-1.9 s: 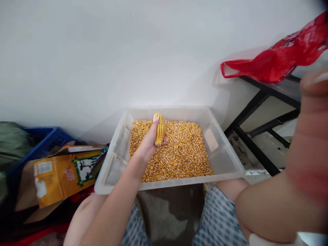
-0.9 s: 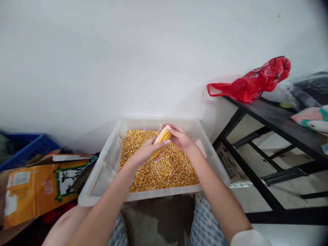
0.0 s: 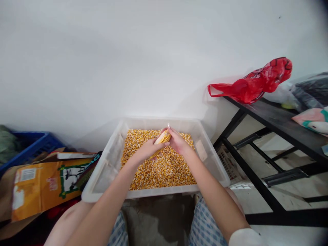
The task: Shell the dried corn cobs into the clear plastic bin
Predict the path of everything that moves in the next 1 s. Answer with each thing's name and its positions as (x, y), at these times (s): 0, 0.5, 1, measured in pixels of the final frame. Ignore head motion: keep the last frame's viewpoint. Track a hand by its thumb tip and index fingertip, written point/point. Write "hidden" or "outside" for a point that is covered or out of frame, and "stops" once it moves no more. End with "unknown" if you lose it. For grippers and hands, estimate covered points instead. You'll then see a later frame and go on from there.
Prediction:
yellow dried corn cob: (161, 141) (157, 143) (155, 137)
left hand: (167, 147)/(167, 143) (164, 145)/(163, 143) (152, 124)/(150, 128)
right hand: (167, 129)/(164, 132) (164, 132)/(164, 133) (159, 134)/(155, 137)

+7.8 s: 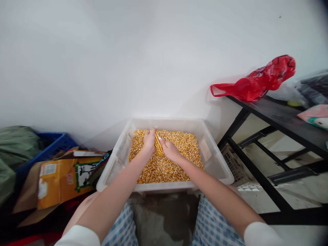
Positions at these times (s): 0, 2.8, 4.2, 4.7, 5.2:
left hand: (157, 128)/(156, 131) (161, 130)/(160, 131) (161, 129)/(159, 130) (155, 125)/(161, 129) (157, 127)/(164, 130)

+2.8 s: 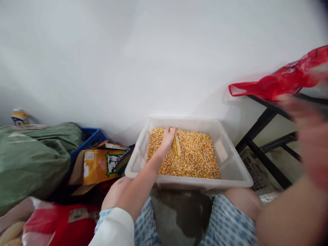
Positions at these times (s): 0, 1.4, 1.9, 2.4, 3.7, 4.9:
yellow dried corn cob: (176, 143) (176, 143) (177, 140) (177, 142) (177, 145) (181, 139)
left hand: (178, 127)/(177, 129) (178, 127)/(176, 128) (173, 123)/(178, 127) (175, 124)/(181, 127) (176, 126)/(183, 127) (182, 130)/(183, 126)

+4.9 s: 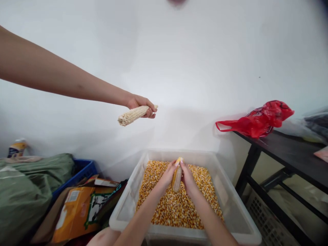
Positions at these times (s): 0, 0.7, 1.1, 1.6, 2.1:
yellow dried corn cob: (177, 176) (179, 173) (180, 174) (181, 173) (182, 170)
left hand: (177, 166)/(179, 161) (187, 179)/(185, 176) (187, 179)/(186, 177) (188, 180)/(187, 177) (189, 178)/(186, 171)
right hand: (182, 162)/(178, 163) (184, 161)/(182, 159) (185, 160)/(182, 160) (187, 158)/(182, 158) (192, 157)/(183, 154)

